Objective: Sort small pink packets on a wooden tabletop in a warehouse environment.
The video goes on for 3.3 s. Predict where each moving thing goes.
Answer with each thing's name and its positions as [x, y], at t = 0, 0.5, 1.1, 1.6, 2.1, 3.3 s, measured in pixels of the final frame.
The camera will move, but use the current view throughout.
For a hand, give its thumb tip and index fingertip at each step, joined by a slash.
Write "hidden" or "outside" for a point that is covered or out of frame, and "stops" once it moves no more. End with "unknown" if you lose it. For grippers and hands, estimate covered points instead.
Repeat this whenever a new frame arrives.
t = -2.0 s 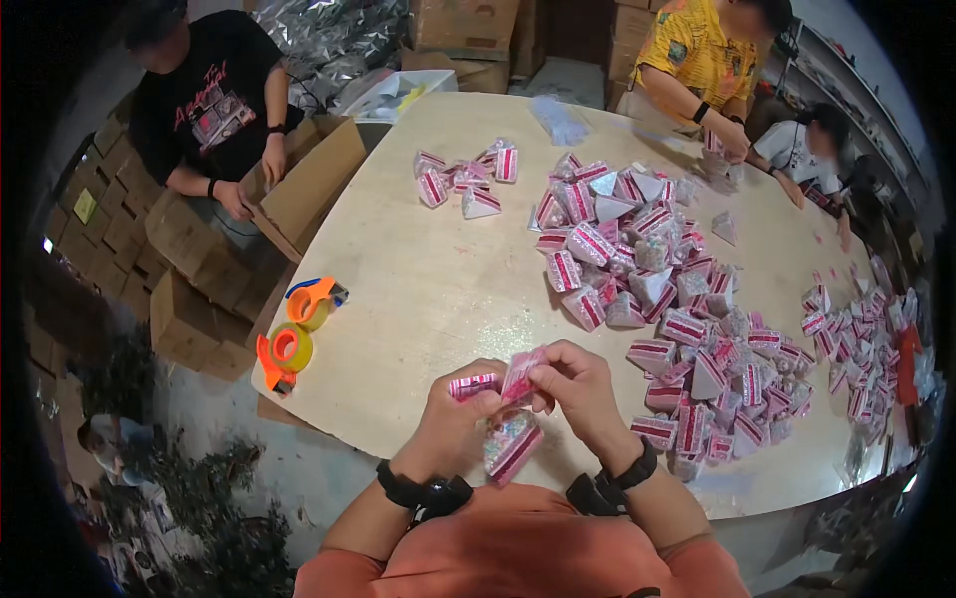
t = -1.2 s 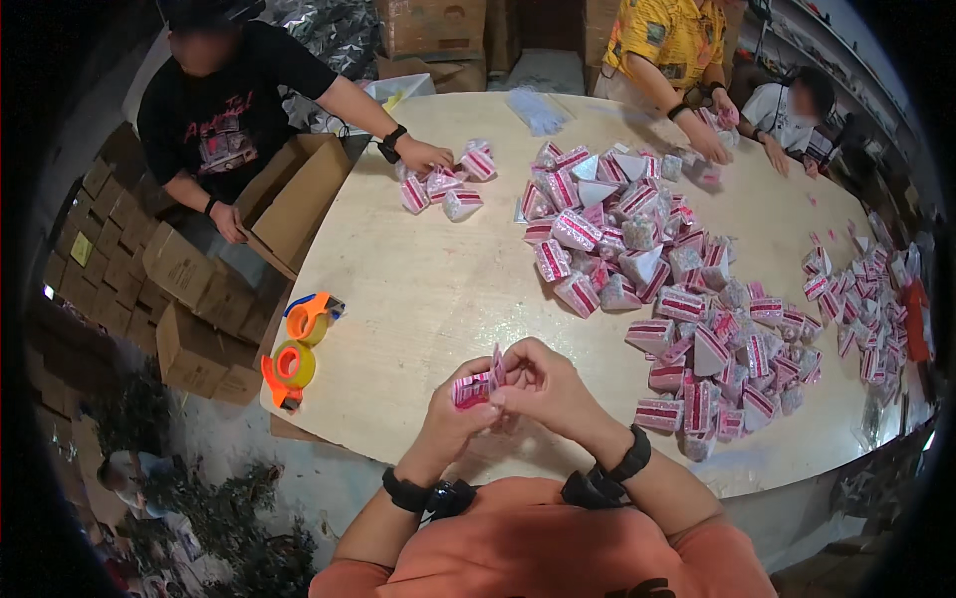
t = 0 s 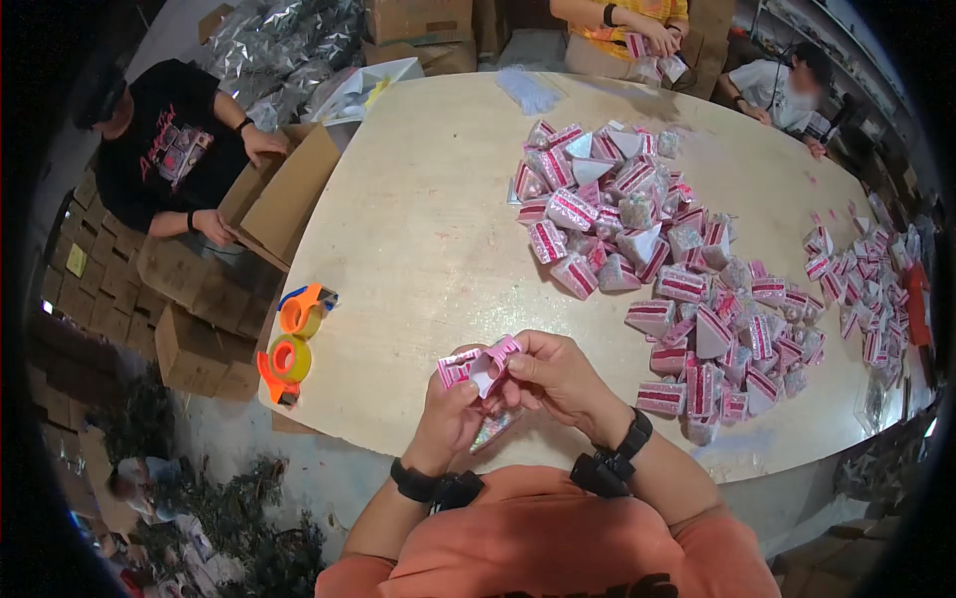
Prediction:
bunch of pink cake-slice packets with tags: [484, 396] [487, 396] [489, 402] [487, 397] [481, 404] [498, 421]
left hand: [473, 380]/[494, 353] [467, 377]/[501, 360] [481, 377]/[485, 349] [492, 399]/[478, 365] [474, 402]/[468, 374] [483, 413]/[488, 396]
right hand: [509, 359]/[500, 365] [506, 356]/[500, 365] [507, 355]/[504, 363] [500, 381]/[494, 378] [502, 396]/[497, 391] [507, 383]/[503, 373]

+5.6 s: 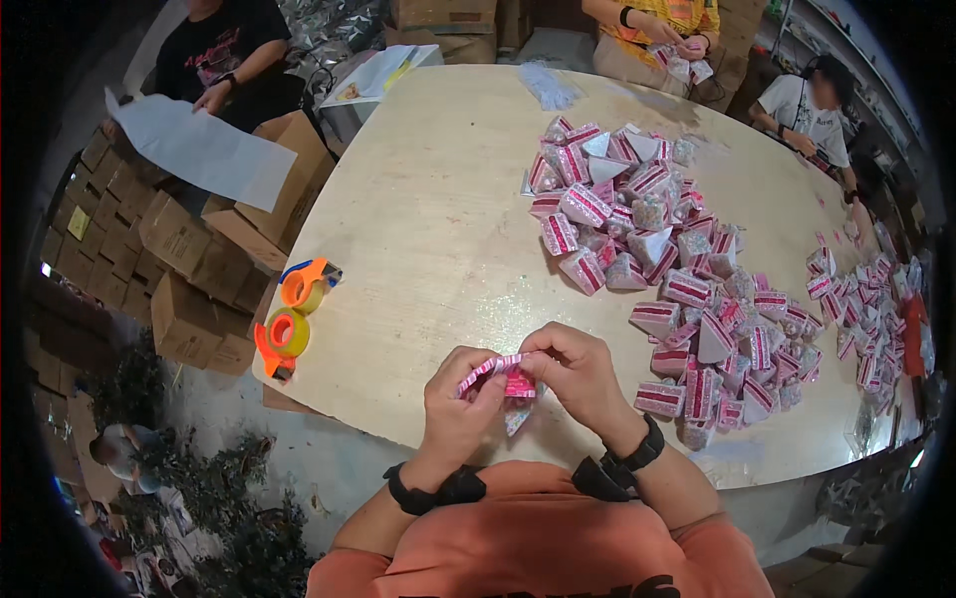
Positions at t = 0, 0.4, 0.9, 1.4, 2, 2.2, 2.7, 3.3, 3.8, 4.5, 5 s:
bunch of pink cake-slice packets with tags: [509, 392] [513, 397] [512, 394] [495, 385] [501, 383] [510, 390] [502, 384] [508, 375] [499, 361] [497, 356] [492, 368]
left hand: [498, 376]/[497, 363] [506, 378]/[506, 366] [506, 374]/[503, 360] [511, 378]/[499, 357] [500, 367]/[497, 356] [506, 369]/[503, 362] [511, 365]/[506, 358] [509, 353]/[508, 358] [487, 329]/[493, 339] [481, 326]/[490, 332] [425, 302]/[487, 310]
right hand: [525, 364]/[521, 355] [522, 364]/[523, 364] [526, 357]/[525, 359] [536, 356]/[533, 356] [529, 349]/[524, 352] [534, 346]/[531, 349] [532, 337]/[531, 342] [534, 333]/[533, 333] [523, 327]/[524, 331] [536, 309]/[539, 309] [535, 354]/[544, 346]

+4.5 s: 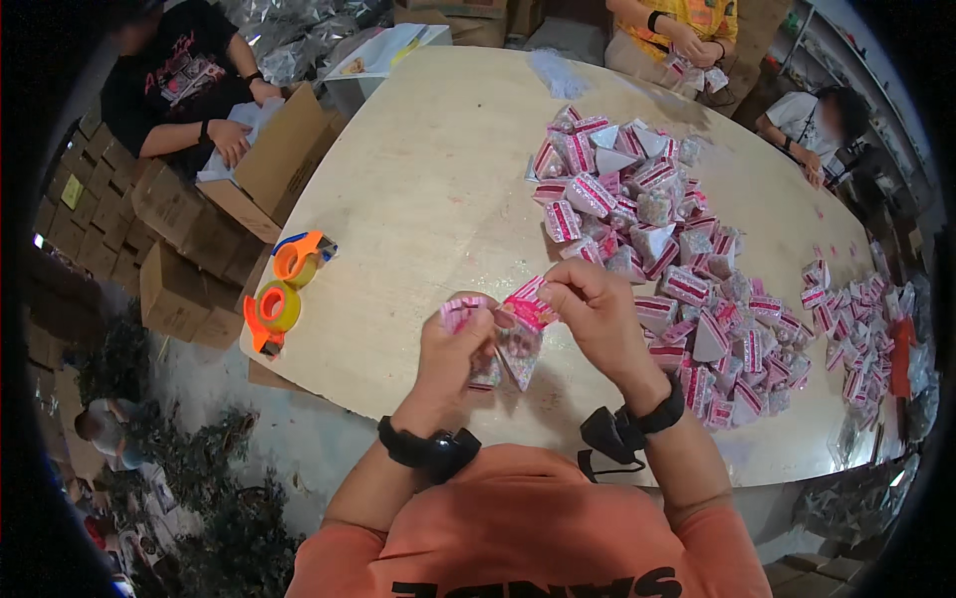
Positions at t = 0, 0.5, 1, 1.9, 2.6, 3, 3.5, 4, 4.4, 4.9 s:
bunch of pink cake-slice packets with tags: [500, 338] [496, 350] [515, 381] [512, 399] [531, 383] [525, 377] [542, 378] [538, 376] [521, 375] [512, 378]
pink striped cake-slice packet: [654, 393] [654, 393] [654, 393] [654, 393] [654, 393] [654, 393] [645, 389] [588, 377] [586, 389] [586, 389]
left hand: [485, 306]/[493, 314] [428, 278]/[491, 291] [457, 307]/[526, 318] [527, 363]/[538, 360] [509, 333]/[535, 338] [498, 330]/[522, 336] [539, 359]/[551, 360] [533, 356]/[544, 366] [499, 336]/[518, 354] [482, 332]/[503, 347]
right hand: [545, 293]/[547, 292] [544, 337]/[553, 330] [520, 364]/[520, 348] [514, 356]/[520, 348] [678, 384]/[676, 387] [674, 409]/[677, 409] [643, 396]/[648, 379] [597, 390]/[604, 367] [670, 402]/[672, 393] [693, 445]/[695, 434]

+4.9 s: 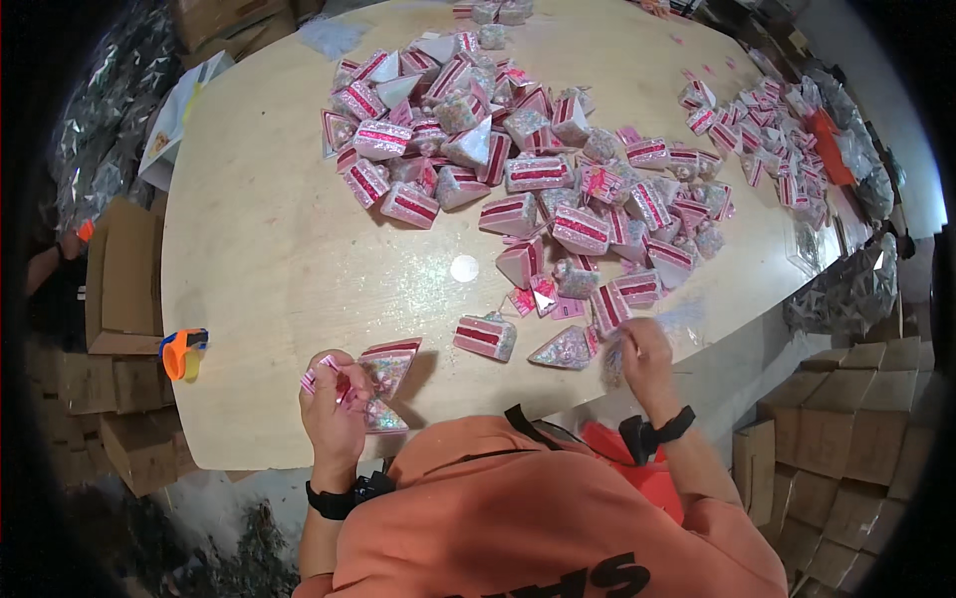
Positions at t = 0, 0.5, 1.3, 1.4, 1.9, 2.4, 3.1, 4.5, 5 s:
bunch of pink cake-slice packets with tags: [372, 386] [372, 395] [374, 372] [372, 375] [361, 406] [374, 402] [366, 403] [365, 396] [373, 427]
pink striped cake-slice packet: [485, 336] [485, 336] [485, 336] [485, 336] [485, 336] [485, 336] [478, 335] [447, 454] hidden
pink striped cake-slice packet: [566, 348] [556, 369] [333, 480] [370, 474] [372, 476] [387, 432] [384, 423] [374, 415] hidden
left hand: [316, 361]/[347, 360] [313, 368]/[346, 368] [301, 339]/[366, 340] [311, 339]/[379, 332] [367, 388]/[405, 373] [357, 382]/[368, 367] [327, 382]/[338, 367] [286, 366]/[355, 344] [380, 405]/[392, 368]
right hand: [627, 340]/[624, 328] [593, 350]/[591, 339] [451, 414]/[436, 401] [405, 413]/[383, 402] [375, 373]/[373, 363] [513, 298]/[509, 291] [505, 313]/[513, 315] [428, 444]/[405, 432] [377, 402]/[356, 384]

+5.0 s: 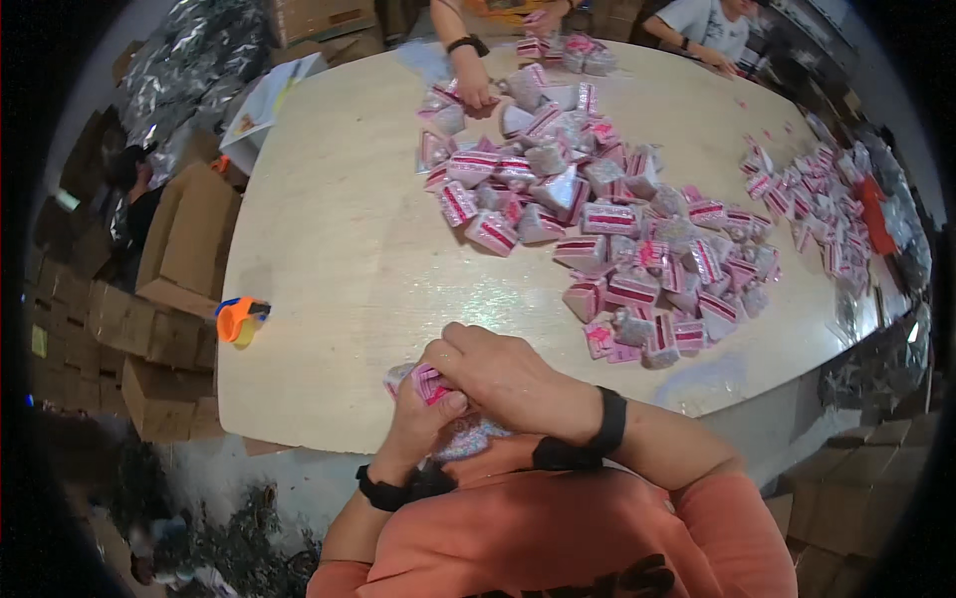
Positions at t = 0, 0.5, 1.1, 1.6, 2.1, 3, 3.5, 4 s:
bunch of pink cake-slice packets with tags: [444, 407] [456, 398] [428, 381] [427, 380] [423, 383] [467, 405] [463, 393] [439, 376]
pink striped cake-slice packet: [584, 299] [585, 300] [549, 316] [542, 348] [541, 355] [493, 432] hidden hidden
pink striped cake-slice packet: [633, 327] [633, 327] [633, 327] [633, 327] [633, 327] [633, 327] [634, 322] [582, 304]
left hand: [457, 388]/[469, 361] [444, 383]/[454, 366] [442, 391]/[436, 362] [404, 369]/[403, 353] [369, 355]/[399, 339] [463, 373]/[462, 353] [431, 367]/[434, 352] [390, 343]/[401, 332]
right hand: [453, 384]/[440, 364] [588, 296]/[599, 277] [556, 325]/[560, 300] [588, 324]/[588, 305] [566, 321]/[569, 312] [461, 368]/[450, 343] [598, 350]/[600, 339] [602, 309]/[600, 295]

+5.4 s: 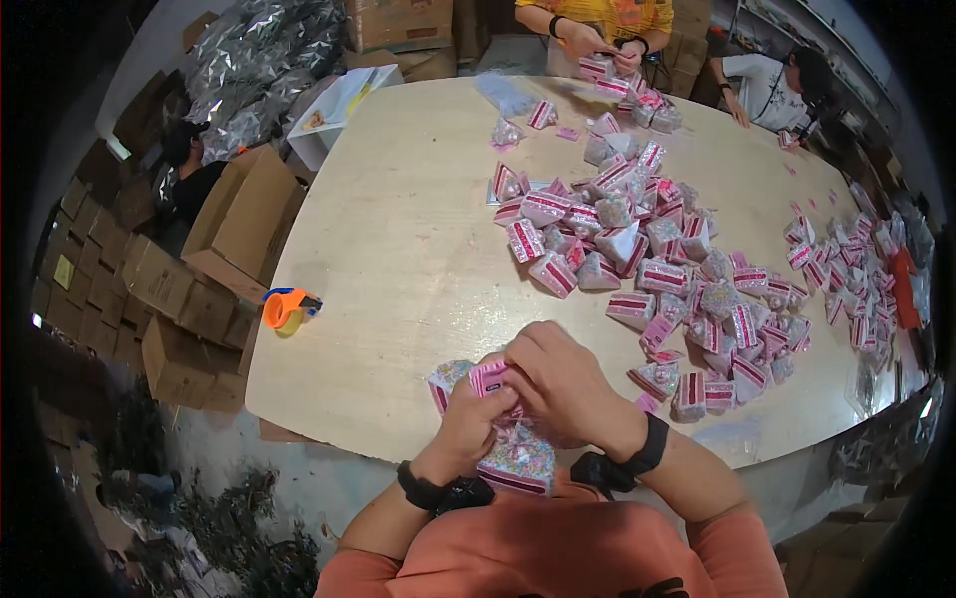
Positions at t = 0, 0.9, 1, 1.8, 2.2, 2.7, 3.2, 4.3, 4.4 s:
bunch of pink cake-slice packets with tags: [493, 422] [528, 442] [527, 440] [522, 439] [523, 437] [514, 406] [497, 419] stops
left hand: [517, 389]/[523, 360] [511, 411]/[518, 393] [510, 411]/[519, 393] [501, 390]/[509, 374] [519, 416]/[516, 381] [521, 376]/[529, 369] [521, 375]/[528, 360] [529, 401]/[539, 378] [529, 398]/[538, 373]
right hand: [513, 387]/[507, 353] [501, 414]/[492, 383] [500, 414]/[493, 383] [497, 412]/[479, 367] [492, 410]/[484, 376] [550, 377]/[542, 329] [517, 412]/[493, 348] [515, 424]/[492, 370] [516, 424]/[493, 369]

